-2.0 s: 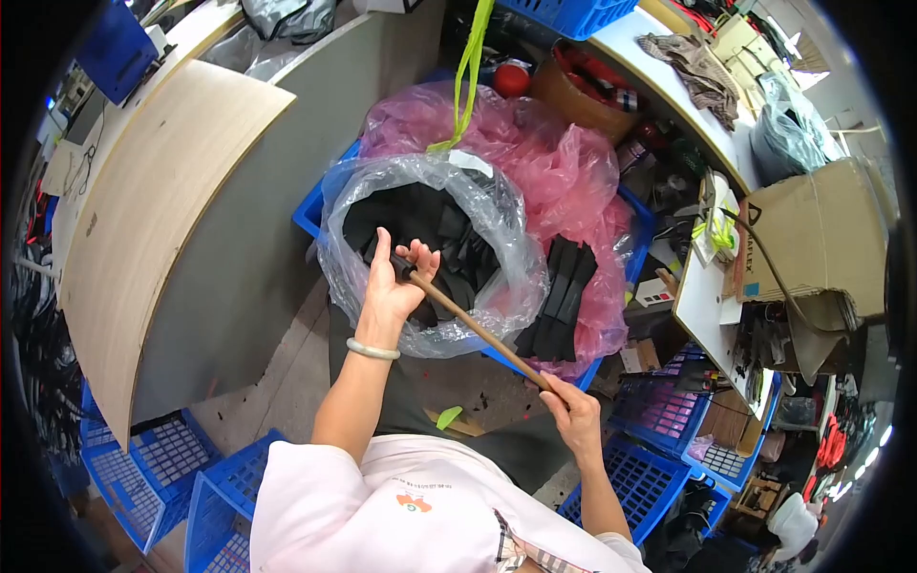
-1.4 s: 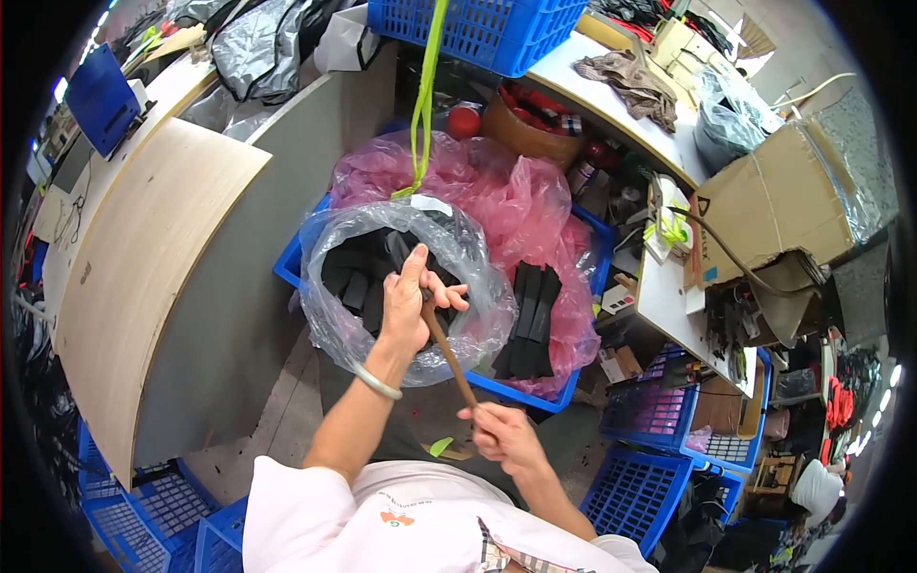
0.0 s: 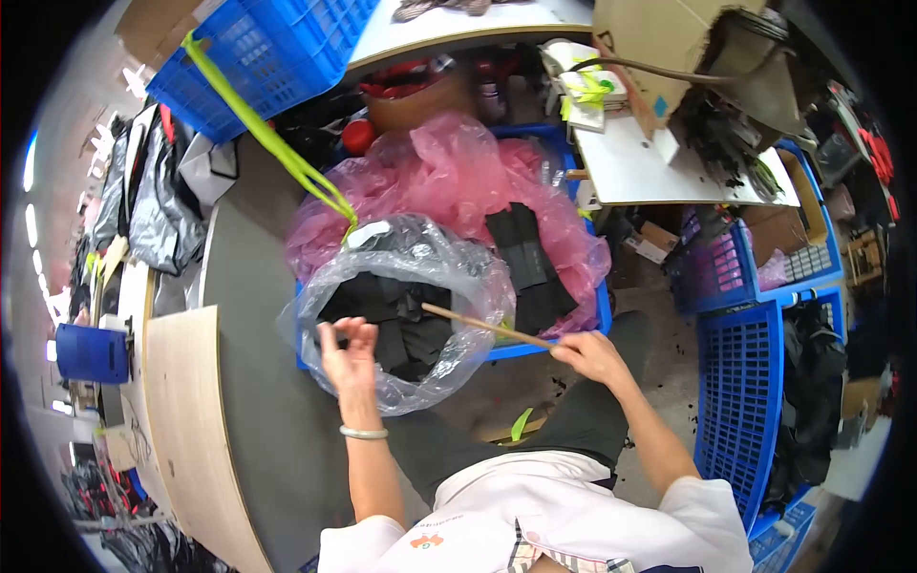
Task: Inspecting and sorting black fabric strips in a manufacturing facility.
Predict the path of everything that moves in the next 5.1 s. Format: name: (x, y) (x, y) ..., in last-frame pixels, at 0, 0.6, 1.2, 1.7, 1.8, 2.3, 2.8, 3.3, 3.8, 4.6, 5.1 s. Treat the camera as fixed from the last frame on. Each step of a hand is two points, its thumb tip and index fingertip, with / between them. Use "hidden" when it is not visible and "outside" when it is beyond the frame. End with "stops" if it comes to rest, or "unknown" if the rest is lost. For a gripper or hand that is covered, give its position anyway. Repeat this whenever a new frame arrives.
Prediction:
wooden stick: (494, 328) (436, 278) stops
short black fabric sleeve: (345, 338) (447, 370) (483, 387) (440, 419) (415, 420) (400, 374) (374, 366) (405, 371) (459, 380) (454, 379) (447, 375)
long black webbing strip: hidden hidden hidden hidden hidden hidden (396, 332) (470, 364) (509, 366) (487, 381) (482, 400)
left hand: (320, 326)/(343, 325) (427, 366)/(457, 414) (486, 398)/(500, 395) (436, 396)/(462, 396) (407, 401)/(431, 395) (390, 358)/(406, 350) (361, 353)/(372, 341) (408, 353)/(420, 330) (458, 359)/(480, 344) (429, 346)/(446, 346) (420, 340)/(424, 331)
right hand: (559, 352)/(562, 353) (449, 333)/(444, 333) (487, 340)/(487, 354) (431, 346)/(437, 349) (420, 352)/(435, 346) (423, 327)/(432, 317) (382, 317)/(385, 309) (478, 357)/(485, 345) (497, 373)/(507, 356) (488, 395)/(492, 387) (474, 424)/(470, 389)

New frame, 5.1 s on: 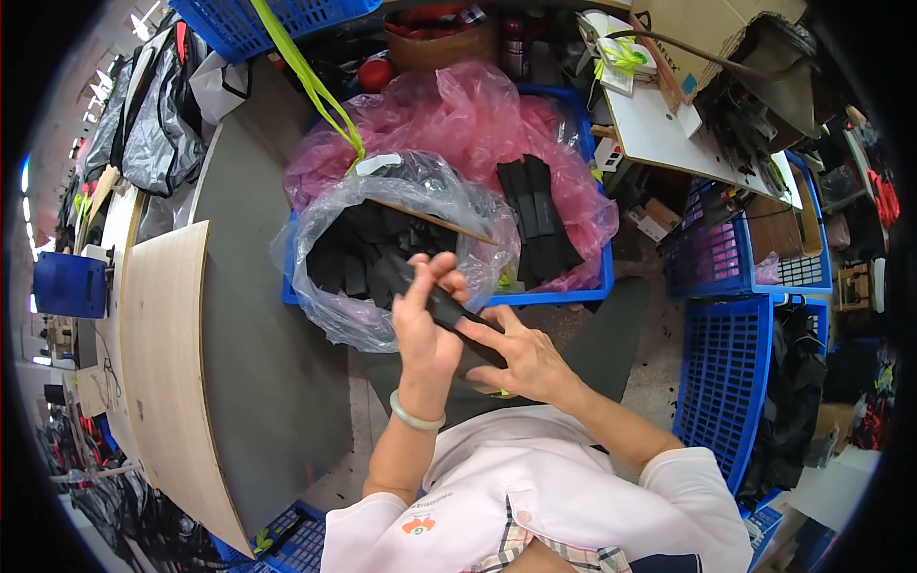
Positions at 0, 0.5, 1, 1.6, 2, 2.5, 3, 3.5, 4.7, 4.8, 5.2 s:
short black fabric sleeve: (447, 309) (453, 289) (439, 274) (502, 342) (507, 381) (500, 428) (511, 346) (526, 295) (540, 215) stops
long black webbing strip: (483, 341) (472, 304) (454, 288) (508, 308) (532, 349) (533, 416) (518, 323) (526, 295) (540, 220) stops
left hand: (421, 268)/(425, 261) (463, 264)/(461, 257) (441, 252)/(456, 244) (516, 352)/(541, 374) (493, 392)/(559, 395) (478, 366)/(538, 453) (529, 356)/(543, 372) (527, 334)/(535, 330) (417, 287)/(409, 296) (419, 287)/(412, 296) (386, 289)/(393, 288)
right hand: (472, 367)/(470, 328) (483, 326)/(480, 318) (470, 328)/(459, 308) (512, 256)/(501, 264) (550, 358)/(535, 343) (570, 414)/(546, 427) (536, 250)/(529, 245) (530, 248)/(533, 254) (419, 257)/(414, 249) (409, 242)/(404, 234) (404, 223)/(403, 228)

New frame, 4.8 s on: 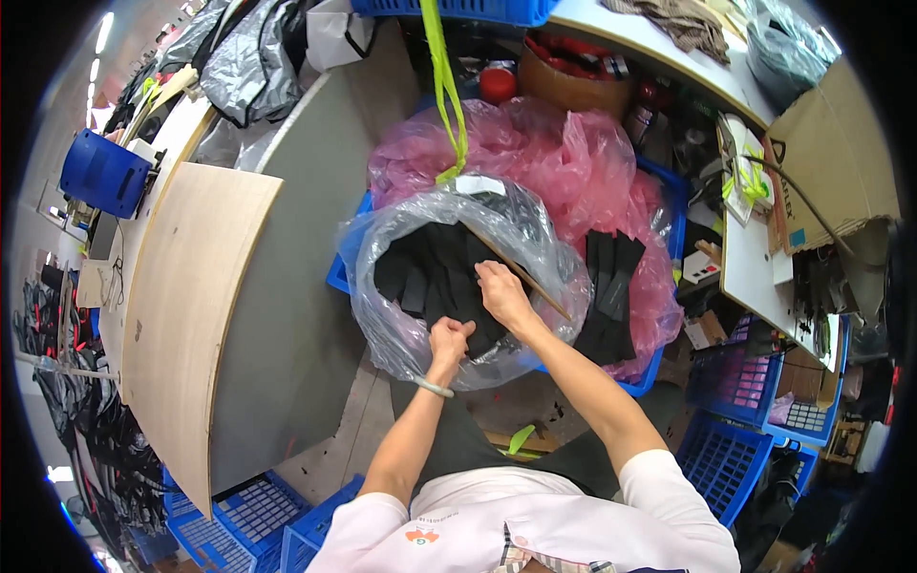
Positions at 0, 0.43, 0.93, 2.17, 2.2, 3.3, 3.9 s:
short black fabric sleeve: hidden (485, 291) (507, 339) (581, 364) (580, 366) (555, 340) (573, 335)
left hand: (475, 325)/(466, 331) (449, 322)/(454, 321) (498, 338)/(498, 348) (580, 370)/(575, 361) (578, 369)/(573, 363) (548, 348)/(542, 353) (547, 357)/(551, 353)
right hand: (487, 282)/(484, 272) (490, 263)/(488, 267) (546, 369)/(536, 362) (596, 369)/(599, 364) (595, 371)/(599, 367) (563, 353)/(564, 361) (570, 366)/(583, 359)

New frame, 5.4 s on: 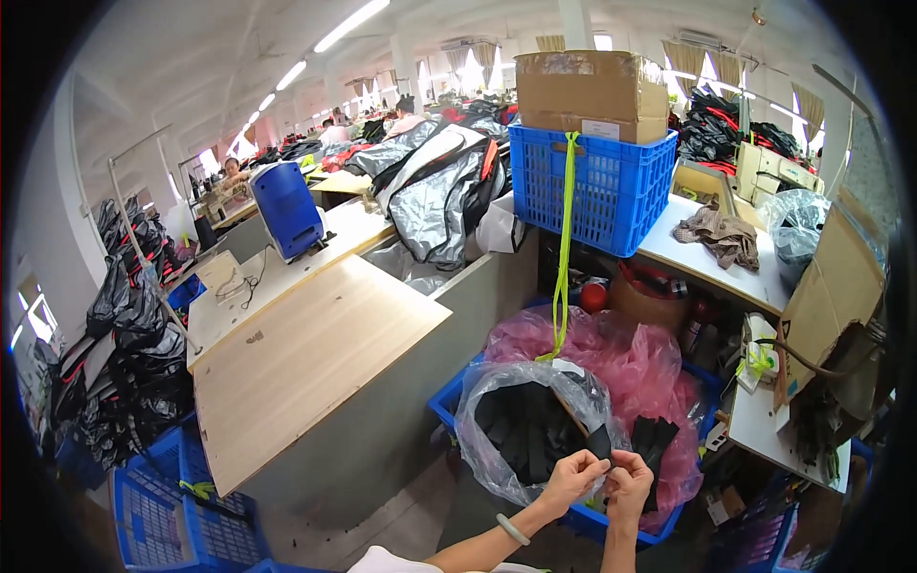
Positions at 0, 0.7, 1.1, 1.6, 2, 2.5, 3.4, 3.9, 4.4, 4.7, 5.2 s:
short black fabric sleeve: (600, 444) (610, 464) (621, 461) (596, 477) (603, 464) (613, 465) (595, 478) (576, 448) (568, 468) (575, 448) (578, 470)
left hand: (604, 460)/(599, 471) (605, 449)/(598, 466) (605, 458)/(609, 464) (591, 479)/(597, 476) (588, 474)/(598, 466) (590, 475)/(603, 462) (597, 455)/(611, 452) (593, 432)/(599, 432) (581, 445)/(576, 461) (576, 426)/(579, 443) (577, 437)/(583, 456)
right hand: (610, 470)/(617, 456) (627, 458)/(622, 449) (622, 471)/(630, 463) (599, 483)/(606, 478) (618, 466)/(627, 462) (629, 465)/(635, 467) (584, 482)/(572, 495) (572, 456)/(580, 458) (568, 473)/(568, 481) (569, 457)/(567, 466) (586, 477)/(586, 482)

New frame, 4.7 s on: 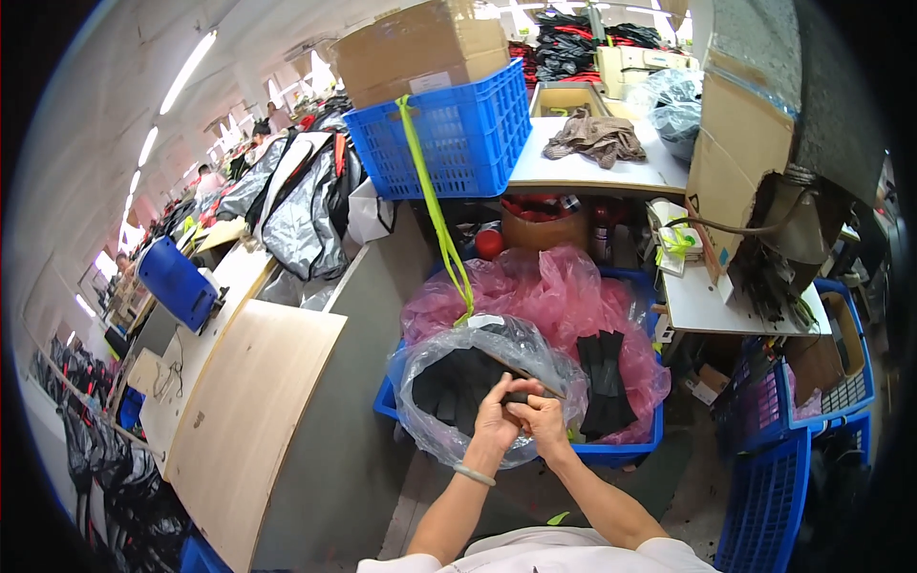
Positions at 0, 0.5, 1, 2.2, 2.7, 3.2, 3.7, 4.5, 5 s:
wooden stick: (517, 372) (517, 372) (517, 372) (517, 372) (517, 372) (521, 377) (522, 438) (520, 455) (521, 433)
short black fabric sleeve: (516, 398) (529, 419) (533, 440) (510, 448) (499, 448) (470, 415) (456, 413) (462, 411) (448, 376)
left hand: (507, 377)/(519, 392) (513, 388)/(527, 403) (514, 407)/(524, 430) (505, 423)/(507, 441) (497, 427)/(499, 444) (462, 395)/(470, 411) (443, 395)/(455, 404) (459, 390)/(462, 411) (458, 367)/(462, 399)
right hand: (514, 409)/(517, 418) (541, 421)/(543, 426) (538, 453)/(541, 449) (530, 481)/(522, 467) (520, 473)/(510, 459) (529, 405)/(532, 395) (592, 473)/(592, 471) (580, 490)/(574, 484) (575, 476)/(570, 469)

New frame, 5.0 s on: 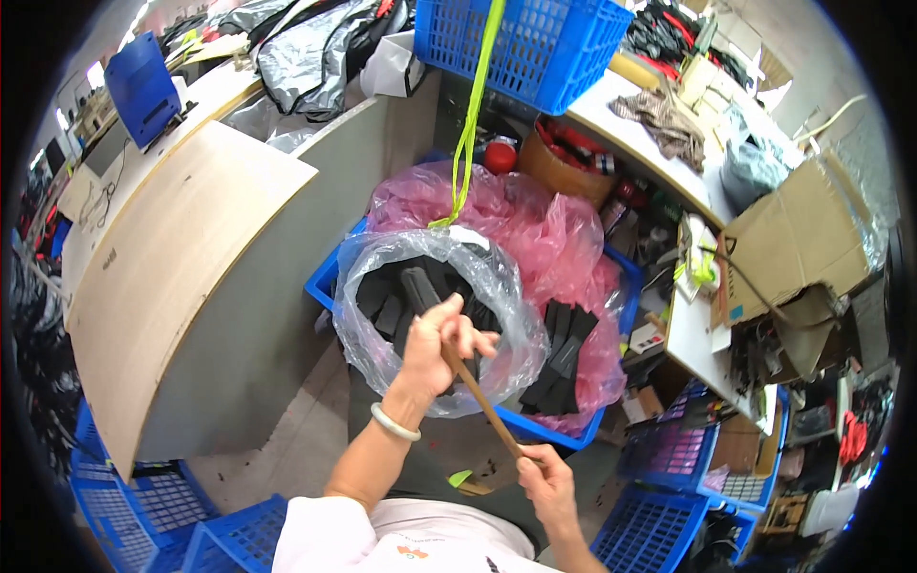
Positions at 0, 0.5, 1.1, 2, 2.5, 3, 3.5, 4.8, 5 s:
wooden stick: (473, 387) (475, 350) (447, 360) (450, 341) (451, 352) (464, 300) (469, 308) stops
short black fabric sleeve: (423, 294) (406, 257) (393, 261) (429, 315) (424, 319) (397, 330) (384, 376) (422, 341) (422, 340)
long black webbing strip: hidden hidden hidden hidden hidden (442, 355) (442, 355) (529, 359) (535, 388)
left hand: (438, 287)/(430, 331) (433, 246)/(440, 258) (420, 250)/(408, 291) (446, 308)/(480, 341) (421, 303)/(457, 307) (401, 311)/(427, 306) (391, 361)/(415, 365) (424, 331)/(430, 330) (416, 327)/(422, 326)
right hand: (520, 463)/(516, 451) (539, 457)/(533, 449) (502, 450)/(496, 443) (499, 439)/(491, 439) (514, 426)/(509, 431) (507, 336)/(511, 333) (452, 364)/(456, 373) (534, 354)/(536, 369) (549, 395)/(550, 406)

